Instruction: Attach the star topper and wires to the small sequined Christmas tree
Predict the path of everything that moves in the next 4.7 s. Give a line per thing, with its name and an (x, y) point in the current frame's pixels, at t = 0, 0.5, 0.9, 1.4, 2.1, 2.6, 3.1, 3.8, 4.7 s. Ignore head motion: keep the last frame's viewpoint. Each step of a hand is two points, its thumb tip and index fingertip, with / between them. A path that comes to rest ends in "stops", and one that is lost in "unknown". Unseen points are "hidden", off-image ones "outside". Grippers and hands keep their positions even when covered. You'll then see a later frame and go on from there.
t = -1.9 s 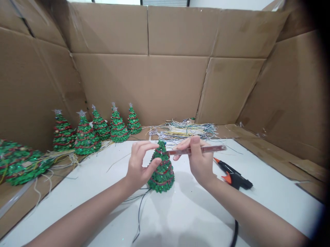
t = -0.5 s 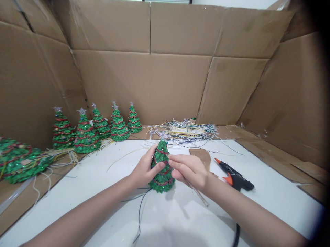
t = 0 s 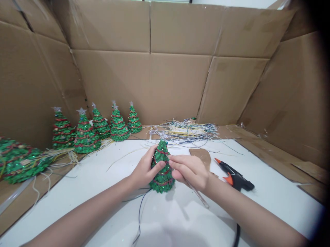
long pinkish metal tweezers: (190, 185) (189, 185) (196, 165) (192, 148) (196, 155) (197, 167) (192, 148) (185, 147) (199, 157)
left hand: (164, 161)/(165, 148) (164, 161)/(164, 147) (165, 161)/(164, 148) (165, 161)/(165, 146) (164, 161)/(165, 146) (165, 161)/(166, 148) (165, 161)/(166, 145) (165, 160)/(166, 146) (158, 160)/(159, 152)
right hand: (173, 177)/(169, 166) (173, 175)/(168, 166) (179, 155)/(172, 161) (186, 136)/(178, 147) (189, 145)/(178, 153) (182, 156)/(173, 161) (186, 136)/(178, 148) (184, 132)/(177, 146) (196, 144)/(180, 155)

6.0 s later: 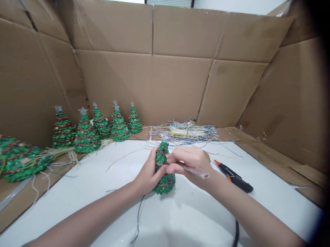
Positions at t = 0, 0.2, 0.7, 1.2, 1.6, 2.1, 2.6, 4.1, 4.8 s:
long pinkish metal tweezers: (188, 169) (185, 164) (193, 158) (184, 172) (182, 148) (197, 154) (194, 171) (195, 149) (188, 163)
right hand: (166, 169)/(176, 170) (161, 163)/(177, 169) (178, 148)/(175, 157) (167, 157)/(166, 163) (165, 142)/(171, 156) (181, 145)/(174, 155) (182, 163)/(171, 161) (184, 135)/(175, 149) (170, 152)/(173, 161)

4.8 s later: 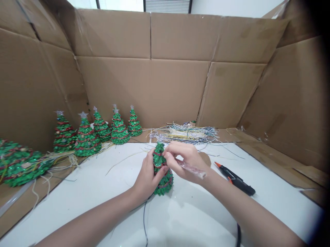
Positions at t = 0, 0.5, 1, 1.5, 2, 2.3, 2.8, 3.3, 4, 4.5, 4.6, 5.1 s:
long pinkish metal tweezers: (185, 166) (182, 177) (194, 153) (188, 170) (186, 171) (186, 170) (194, 174) (194, 170) (189, 173) stops
right hand: (167, 155)/(171, 164) (167, 163)/(174, 170) (179, 139)/(174, 152) (171, 156)/(168, 163) (167, 156)/(177, 168) (168, 156)/(171, 166) (178, 157)/(174, 164) (177, 154)/(172, 162) (173, 160)/(171, 166) stops

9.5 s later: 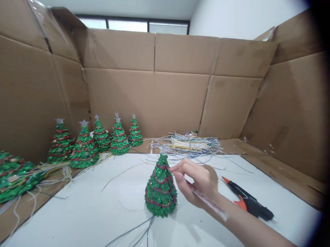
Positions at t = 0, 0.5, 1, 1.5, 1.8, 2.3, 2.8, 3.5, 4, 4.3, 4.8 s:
long pinkish metal tweezers: (197, 191) (199, 185) (196, 188) (199, 186) (206, 168) (205, 174) (199, 158) (199, 164) (210, 168) (208, 177) (206, 174)
right hand: (178, 173)/(178, 183) (180, 167)/(176, 178) (177, 170)/(177, 182) (181, 170)/(177, 180) (185, 162)/(186, 162) (178, 167)/(179, 165) (179, 152)/(181, 157) (179, 155)/(180, 159) (185, 157)/(186, 160) (181, 168)/(182, 168) (179, 169)/(180, 168)

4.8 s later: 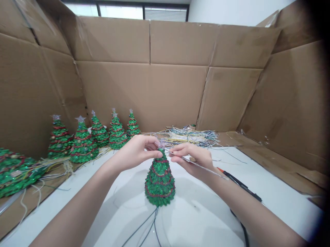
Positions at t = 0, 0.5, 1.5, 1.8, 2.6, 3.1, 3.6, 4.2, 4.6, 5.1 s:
long pinkish metal tweezers: (199, 165) (195, 146) (194, 147) (195, 162) (194, 152) (189, 140) (195, 164) (195, 159) (191, 142) (191, 144)
right hand: (173, 161)/(174, 160) (172, 146)/(178, 151) (173, 144)/(177, 151) (173, 157)/(176, 158) (168, 149)/(176, 155) (171, 138)/(177, 146) (171, 157)/(173, 159) (170, 154)/(173, 158) (171, 140)/(178, 147) (172, 136)/(180, 148)

